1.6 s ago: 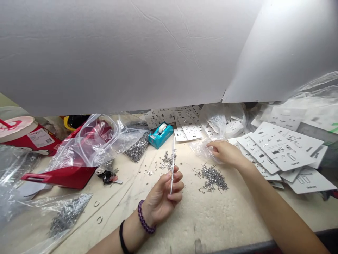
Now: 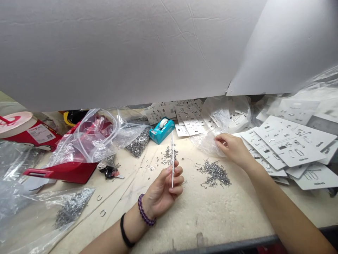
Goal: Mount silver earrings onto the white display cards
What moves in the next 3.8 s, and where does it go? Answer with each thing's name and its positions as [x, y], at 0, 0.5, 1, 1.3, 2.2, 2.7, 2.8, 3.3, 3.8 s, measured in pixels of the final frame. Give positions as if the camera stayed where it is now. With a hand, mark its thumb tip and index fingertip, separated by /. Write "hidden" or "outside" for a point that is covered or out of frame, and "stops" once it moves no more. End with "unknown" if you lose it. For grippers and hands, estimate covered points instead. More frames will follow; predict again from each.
white earring display card: [173, 160] [172, 157] [172, 158] [182, 150] [188, 157] stops
left hand: [172, 168]/[176, 164] [173, 166]/[176, 162] [172, 168]/[175, 164] [182, 160]/[184, 156] [191, 165]/[191, 165] [193, 166]/[192, 167] [194, 166]/[194, 167] [191, 166]/[192, 166] [193, 168]/[193, 170]
right hand: [216, 141]/[213, 141] [213, 144]/[208, 144] [213, 141]/[213, 147] [226, 134]/[227, 147] [199, 164]/[197, 170] [198, 165]/[198, 172] [198, 166]/[198, 173] [198, 167]/[194, 167] [196, 168]/[195, 173]

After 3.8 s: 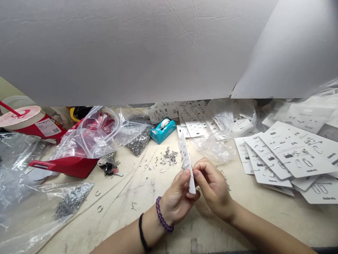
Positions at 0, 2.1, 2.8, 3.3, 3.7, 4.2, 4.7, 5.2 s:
white earring display card: [187, 161] [175, 143] [193, 147] [191, 146] [192, 149] [191, 149] [192, 158] [195, 157]
left hand: [190, 172]/[191, 173] [175, 152]/[174, 146] [189, 164]/[188, 150] [187, 165]/[188, 149] [187, 165]/[188, 149] [188, 166]/[188, 151] [192, 166]/[190, 154] [190, 165]/[187, 156]

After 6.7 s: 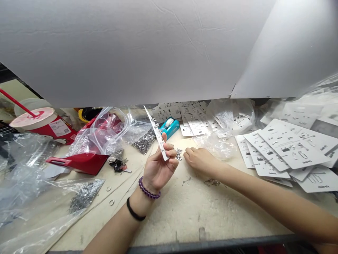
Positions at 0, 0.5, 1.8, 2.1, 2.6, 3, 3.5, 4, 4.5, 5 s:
white earring display card: [157, 133] [157, 133] [158, 133] [161, 138] [177, 158] [178, 162] [180, 162] [182, 162] [192, 161] [192, 157]
left hand: [165, 145]/[164, 134] [164, 145]/[165, 134] [167, 146]/[166, 133] [172, 151]/[172, 139] [183, 163]/[183, 155] [183, 166]/[183, 156] [186, 168]/[183, 159] [190, 171]/[186, 162] [192, 171]/[188, 161] [190, 166]/[189, 161]
right hand: [190, 158]/[187, 160] [189, 157]/[189, 158] [189, 161]/[190, 165] [192, 149]/[191, 154] [191, 160]/[189, 164] [192, 163]/[190, 168] [191, 162]/[188, 166] [190, 164]/[189, 169] [191, 166]/[192, 171] [194, 160]/[194, 165]

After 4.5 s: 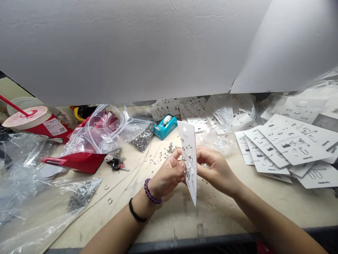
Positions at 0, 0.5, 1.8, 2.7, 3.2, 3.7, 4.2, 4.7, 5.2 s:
white earring display card: [189, 159] [190, 155] [167, 146] [171, 147] [171, 148] [171, 148] [172, 148] [172, 148] [177, 150]
left hand: [189, 169]/[186, 159] [187, 164]/[186, 159] [177, 156]/[180, 154] [179, 157]/[185, 157] [178, 157]/[185, 157] [179, 157]/[185, 158] [179, 158]/[186, 158] [181, 160]/[186, 159] [184, 160]/[187, 160]
right hand: [188, 164]/[190, 169] [191, 158]/[191, 164] [216, 138]/[213, 141] [216, 138]/[215, 142] [218, 135]/[216, 140] [222, 131]/[220, 134] [220, 133]/[219, 134] [220, 132]/[219, 136] [207, 140]/[206, 146]

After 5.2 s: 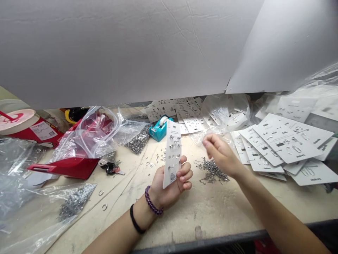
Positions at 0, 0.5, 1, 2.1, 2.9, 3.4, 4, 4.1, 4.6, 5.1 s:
white earring display card: [173, 152] [176, 157] [179, 166] [186, 162] [186, 163] [184, 141] [185, 140] [183, 141] [193, 149] [195, 150]
left hand: [181, 163]/[184, 163] [184, 165]/[184, 163] [183, 165]/[183, 163] [187, 169]/[186, 162] [189, 171]/[187, 162] [177, 152]/[175, 150] [181, 155]/[178, 148] [184, 158]/[178, 148] [194, 166]/[186, 155] [192, 164]/[190, 156]
right hand: [203, 141]/[202, 148] [190, 162]/[186, 164] [188, 163]/[187, 167] [188, 165]/[188, 170] [186, 168]/[189, 173] [199, 149]/[192, 147] [193, 154]/[190, 149] [193, 156]/[190, 151] [199, 164]/[197, 158] [198, 165]/[198, 159]

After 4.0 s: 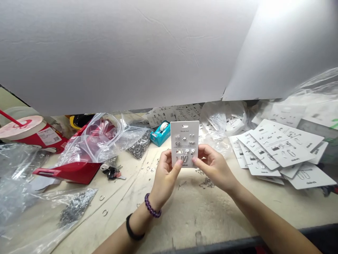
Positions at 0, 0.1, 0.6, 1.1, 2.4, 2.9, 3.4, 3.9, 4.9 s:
white earring display card: [185, 145] [183, 145] [193, 153] [195, 154] [194, 154] [193, 155] [190, 156] [191, 156] [236, 135]
left hand: [181, 159]/[178, 152] [184, 162]/[178, 152] [193, 170]/[186, 159] [191, 167]/[189, 160] [185, 170]/[185, 155] [180, 169]/[180, 156] [196, 174]/[180, 152] [193, 174]/[183, 153] [185, 165]/[189, 163]
right hand: [193, 158]/[190, 153] [193, 159]/[190, 155] [198, 168]/[196, 161] [198, 169]/[198, 163] [200, 168]/[196, 163] [200, 168]/[195, 163] [200, 166]/[191, 164] [199, 166]/[192, 168] [241, 152]/[234, 156]

